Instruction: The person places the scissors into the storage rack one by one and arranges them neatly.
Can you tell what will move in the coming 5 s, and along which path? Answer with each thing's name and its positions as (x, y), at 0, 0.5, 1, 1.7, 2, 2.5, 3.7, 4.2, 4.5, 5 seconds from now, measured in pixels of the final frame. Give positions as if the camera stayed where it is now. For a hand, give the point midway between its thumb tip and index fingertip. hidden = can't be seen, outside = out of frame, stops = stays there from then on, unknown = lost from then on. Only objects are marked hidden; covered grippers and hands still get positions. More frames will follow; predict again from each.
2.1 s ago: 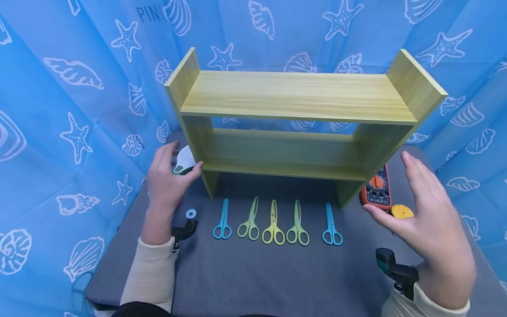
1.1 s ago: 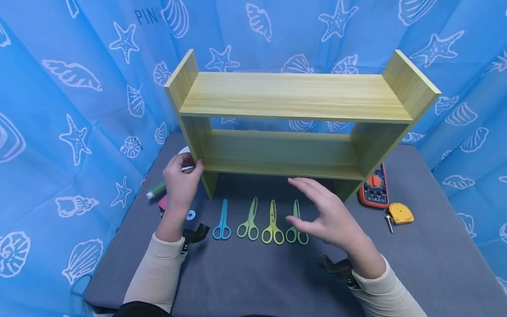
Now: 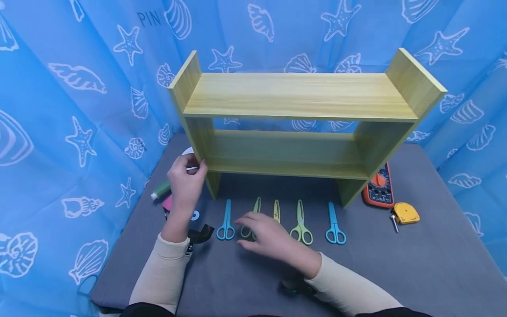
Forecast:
blue scissors: (227, 223) (226, 223) (225, 223) (240, 218) (250, 205) (256, 159) (203, 91) stops
right hand: (241, 232) (233, 239) (235, 237) (254, 237) (267, 228) (275, 186) (215, 103) (231, 99) (263, 127) (282, 197)

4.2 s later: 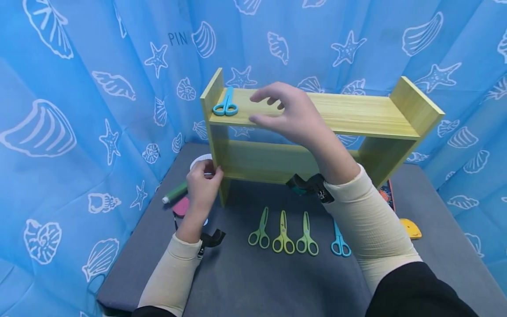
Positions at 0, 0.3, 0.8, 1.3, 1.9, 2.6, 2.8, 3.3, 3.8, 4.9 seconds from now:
light green scissors: (261, 230) (261, 230) (261, 230) (261, 230) (262, 230) (277, 232) (287, 231) (326, 193) (327, 120) (252, 104)
right hand: (257, 109) (285, 134) (297, 199) (276, 235) (275, 244) (296, 244) (304, 242) (346, 207) (351, 134) (277, 99)

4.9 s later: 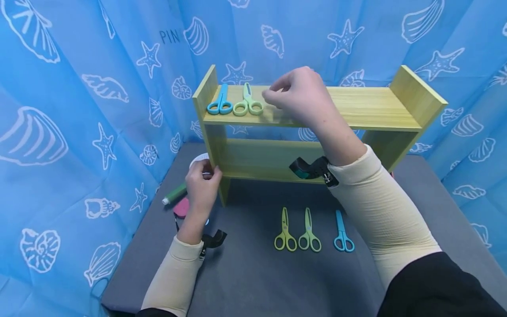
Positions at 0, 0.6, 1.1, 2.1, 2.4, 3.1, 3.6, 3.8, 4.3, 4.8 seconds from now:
yellow scissors: (285, 232) (285, 232) (285, 232) (287, 233) (288, 234) (313, 232) (341, 199) (348, 177) (339, 106) (290, 93)
right hand: (272, 95) (315, 140) (313, 196) (297, 243) (300, 245) (331, 240) (360, 209) (369, 188) (361, 115) (312, 98)

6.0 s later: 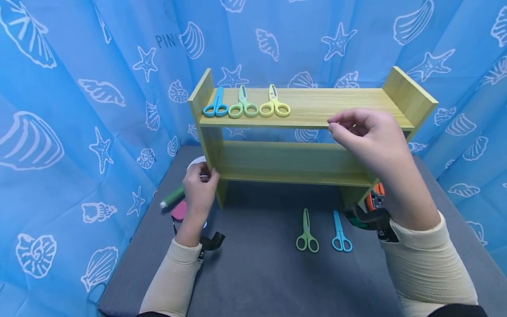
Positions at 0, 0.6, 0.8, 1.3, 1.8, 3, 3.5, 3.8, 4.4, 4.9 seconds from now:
light green scissors: (307, 233) (307, 233) (307, 233) (307, 233) (308, 231) (361, 223) (417, 169) (391, 115) (318, 96) (304, 105)
right hand: (335, 125) (339, 198) (327, 212) (315, 233) (319, 243) (381, 233) (441, 180) (415, 125) (338, 99) (324, 106)

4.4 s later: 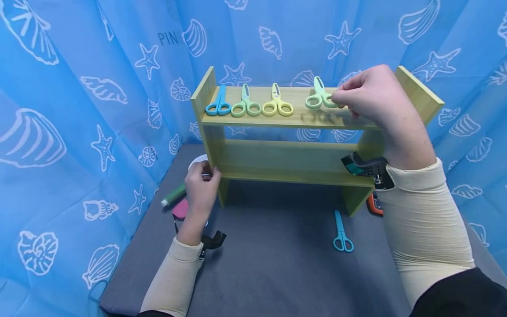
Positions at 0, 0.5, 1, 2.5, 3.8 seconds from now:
light green scissors: (322, 95) (308, 104) stops
blue scissors: (341, 234) (341, 234) (341, 234) (343, 235) (389, 231)
right hand: (342, 99) (328, 105) (363, 116) (354, 243) (405, 243)

